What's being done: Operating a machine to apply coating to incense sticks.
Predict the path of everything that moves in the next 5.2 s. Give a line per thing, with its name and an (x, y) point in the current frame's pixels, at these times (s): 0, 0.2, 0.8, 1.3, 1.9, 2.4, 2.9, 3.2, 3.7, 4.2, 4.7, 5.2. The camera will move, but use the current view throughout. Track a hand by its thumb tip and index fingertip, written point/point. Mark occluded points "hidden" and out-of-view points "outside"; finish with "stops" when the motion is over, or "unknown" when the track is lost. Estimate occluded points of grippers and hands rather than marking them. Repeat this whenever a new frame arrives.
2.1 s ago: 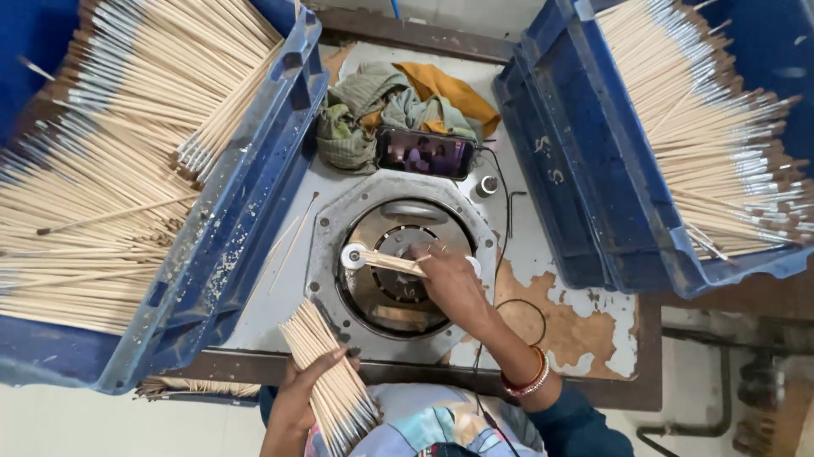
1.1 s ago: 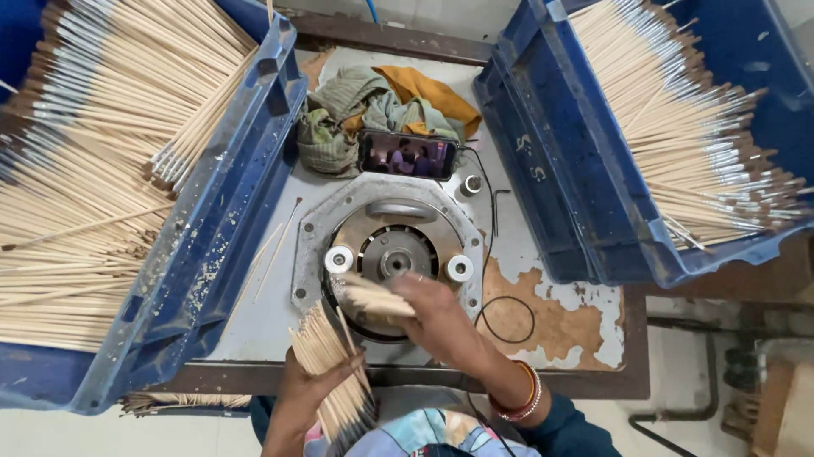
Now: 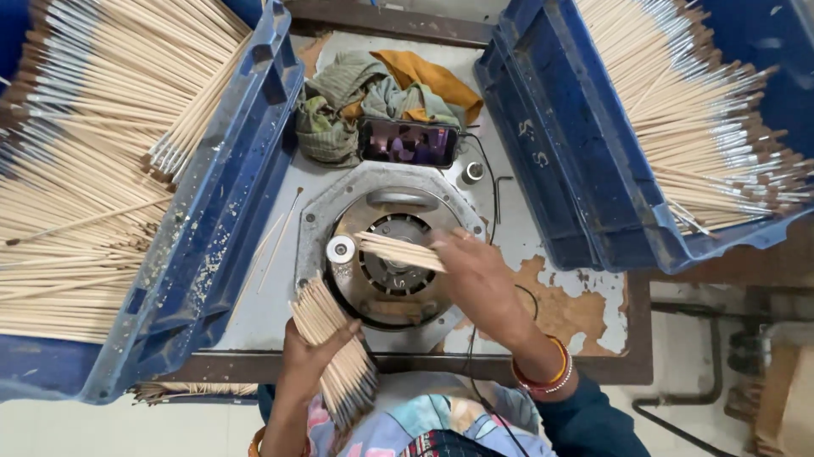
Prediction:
large bundle of wooden brush sticks: (333, 348) (329, 370) (338, 352) (335, 369) (328, 368) (321, 349) (336, 363) (340, 354) (338, 369) (337, 372) (347, 357) (333, 355)
small bunch of wooden brush sticks: (417, 256) (398, 263) (437, 263) (384, 295) (401, 266) (416, 285) (397, 270) (427, 283) (394, 278) (401, 269) (383, 327) (415, 299)
left hand: (355, 336)/(348, 323) (334, 340)/(330, 327) (357, 339)/(349, 322) (354, 351)/(343, 333) (338, 355)/(334, 338) (347, 344)/(337, 315) (353, 352)/(346, 334) (361, 342)/(356, 321) (353, 351)/(344, 330) (341, 339)/(340, 324) (374, 344)/(362, 317) (352, 338)/(344, 323)
right hand: (430, 280)/(420, 257) (422, 263)/(408, 241) (438, 275)/(426, 259) (397, 305)/(378, 282) (421, 267)/(404, 250) (424, 296)/(423, 280) (407, 284)/(394, 263) (429, 293)/(417, 279) (402, 287)/(388, 269) (423, 269)/(410, 246) (412, 329)/(393, 308) (430, 308)/(419, 289)

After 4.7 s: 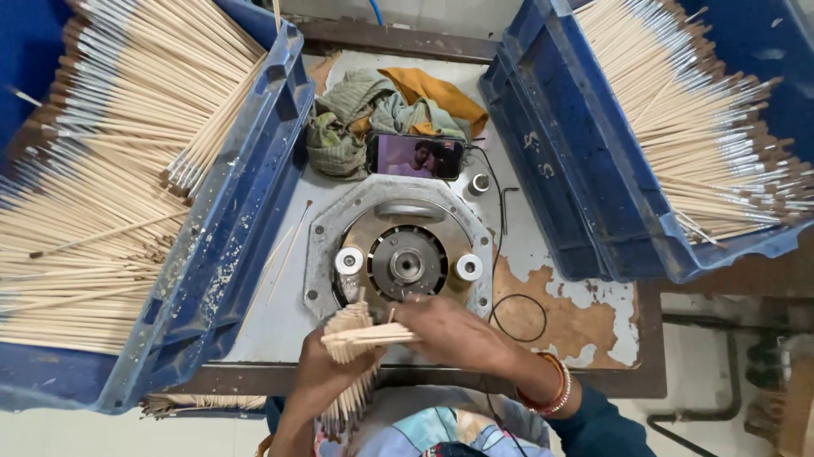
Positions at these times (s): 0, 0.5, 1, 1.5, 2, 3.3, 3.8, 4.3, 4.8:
large bundle of wooden brush sticks: (348, 366) (335, 364) (344, 381) (343, 379) (347, 365) (335, 377) (344, 374) (335, 379) (343, 377)
small bunch of wooden brush sticks: (384, 335) (416, 307) (402, 270) (400, 262) (402, 306) (402, 279) (412, 321) (403, 282) (409, 280)
left hand: (375, 352)/(364, 326) (353, 347)/(346, 331) (348, 359)/(345, 341) (350, 348)/(347, 324) (369, 363)/(361, 330) (342, 357)/(338, 342) (370, 364)/(365, 341) (351, 370)/(347, 354) (347, 350)/(345, 338)
right hand: (412, 337)/(394, 316) (431, 317)/(420, 297) (419, 278)/(413, 265) (410, 268)/(408, 244) (391, 319)/(389, 302) (422, 281)/(410, 259) (417, 337)/(408, 316) (412, 293)/(400, 270) (428, 281)/(417, 256)

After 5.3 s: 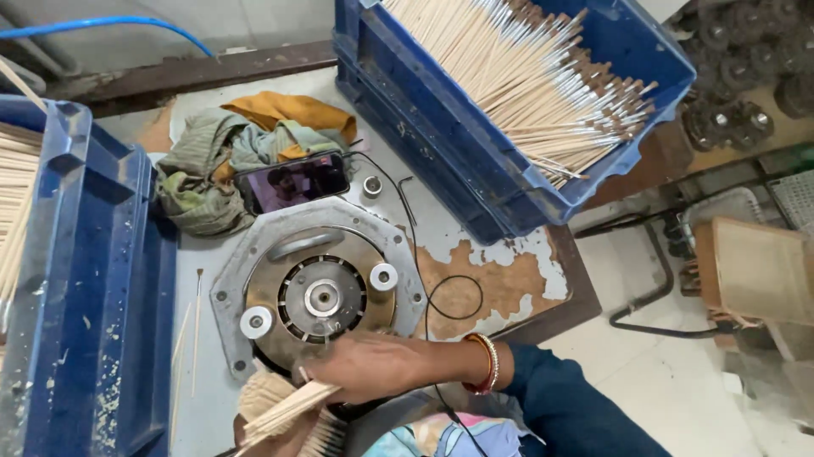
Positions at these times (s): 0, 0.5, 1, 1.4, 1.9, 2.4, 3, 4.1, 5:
large bundle of wooden brush sticks: (287, 416) (284, 422) (278, 413) (292, 427) (292, 426) (303, 419) (314, 426) (263, 418) (271, 426)
small bunch of wooden brush sticks: (299, 404) (320, 307) (340, 304) (313, 303) (319, 304) (334, 309) (324, 325) (488, 247) (562, 112)
left hand: (310, 406)/(294, 382) (287, 411)/(278, 393) (297, 389)/(289, 376) (299, 409)/(294, 392) (288, 395)/(282, 381) (308, 393)/(299, 378) (332, 402)/(312, 386) (281, 406)/(264, 389) (283, 415)/(272, 398)
right hand: (330, 380)/(317, 369) (340, 303)/(315, 286) (340, 317)/(323, 306) (327, 306)/(305, 288) (342, 297)/(315, 275) (325, 340)/(332, 334) (318, 360)/(327, 343) (490, 267)/(480, 236) (539, 116)/(501, 106)

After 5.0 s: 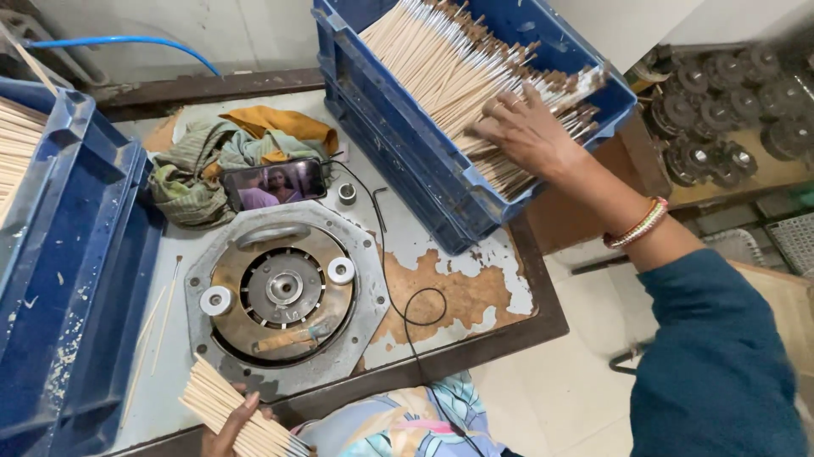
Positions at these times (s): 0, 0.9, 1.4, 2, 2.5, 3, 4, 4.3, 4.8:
large bundle of wooden brush sticks: (239, 414) (244, 430) (258, 422) (258, 407) (260, 406) (250, 400) (258, 413) stops
small bunch of wooden brush sticks: hidden hidden hidden (294, 307) (295, 277) (290, 327) (286, 283) (281, 284) (277, 287)
left hand: (252, 403)/(245, 389) (247, 403)/(238, 389) (256, 399)/(255, 382) (261, 379)/(261, 371) (261, 390)/(258, 375) (270, 383)/(259, 368) (253, 381)/(256, 374) (262, 399)/(266, 388) (249, 385)/(256, 377)
right hand: (500, 134)/(468, 125) (438, 97)/(456, 80) (434, 107)/(424, 90) (297, 282)/(303, 285) (292, 281)/(295, 276) (289, 344)/(283, 338) (314, 284)/(296, 271) (289, 294)/(280, 287) (305, 281)/(290, 273)

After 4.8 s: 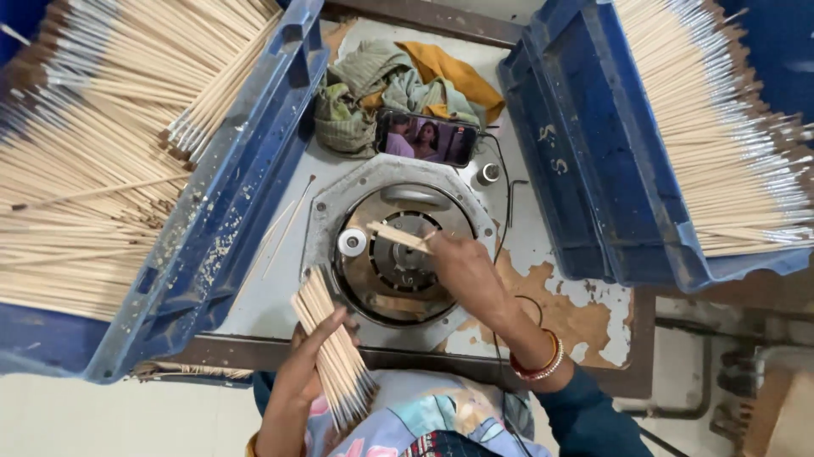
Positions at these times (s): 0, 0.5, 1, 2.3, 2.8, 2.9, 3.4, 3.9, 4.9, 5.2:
large bundle of wooden brush sticks: (333, 348) (345, 338) (328, 354) (334, 334) (348, 342) (352, 336) (333, 359) (343, 344) stops
small bunch of wooden brush sticks: (412, 241) (371, 318) (405, 247) (436, 233) (413, 269) (382, 312) (410, 252) (423, 241) (409, 249) (379, 300)
left hand: (338, 314)/(341, 307) (367, 340)/(365, 313) (335, 329)/(337, 319) (350, 317)/(351, 307) (373, 332)/(364, 302) (379, 334)/(375, 308) (345, 332)/(337, 312) (354, 316)/(354, 307) (342, 327)/(342, 314) (369, 342)/(366, 316)
right hand: (442, 248)/(430, 232) (399, 311)/(394, 298) (428, 253)/(420, 233) (443, 260)/(434, 245) (417, 283)/(410, 273) (414, 311)/(406, 298) (430, 255)/(419, 237) (449, 260)/(436, 241) (430, 258)/(424, 229) (406, 305)/(394, 280)

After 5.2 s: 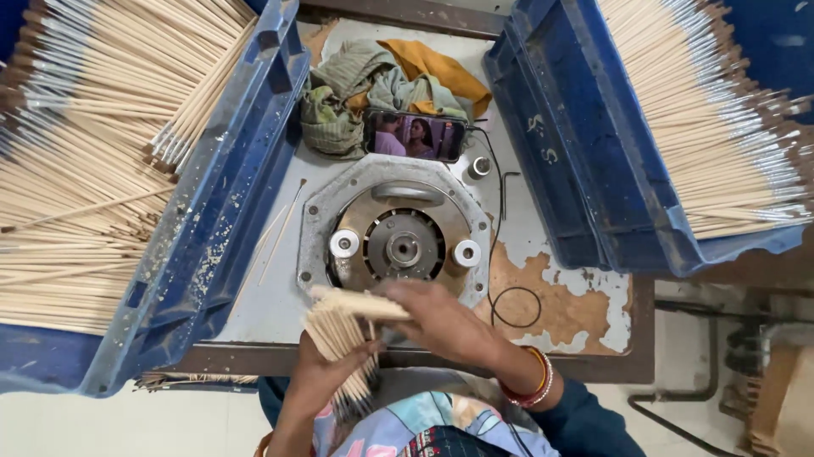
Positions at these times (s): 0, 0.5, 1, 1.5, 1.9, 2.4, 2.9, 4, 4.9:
small bunch of wooden brush sticks: (374, 306) (401, 257) (449, 272) (404, 266) (425, 302) (410, 261) (422, 252) (430, 261) (414, 244)
left hand: (369, 349)/(365, 324) (339, 338)/(342, 326) (365, 339)/(362, 323) (350, 341)/(344, 325) (364, 330)/(359, 315) (350, 337)/(346, 324) (355, 332)/(347, 313) (358, 353)/(350, 328) (346, 349)/(343, 324)
right hand: (401, 309)/(387, 285) (429, 260)/(414, 237) (435, 293)/(420, 277) (417, 274)/(398, 246) (430, 317)/(423, 302) (429, 265)/(418, 241) (439, 263)/(434, 245) (421, 278)/(413, 259) (436, 256)/(430, 241)

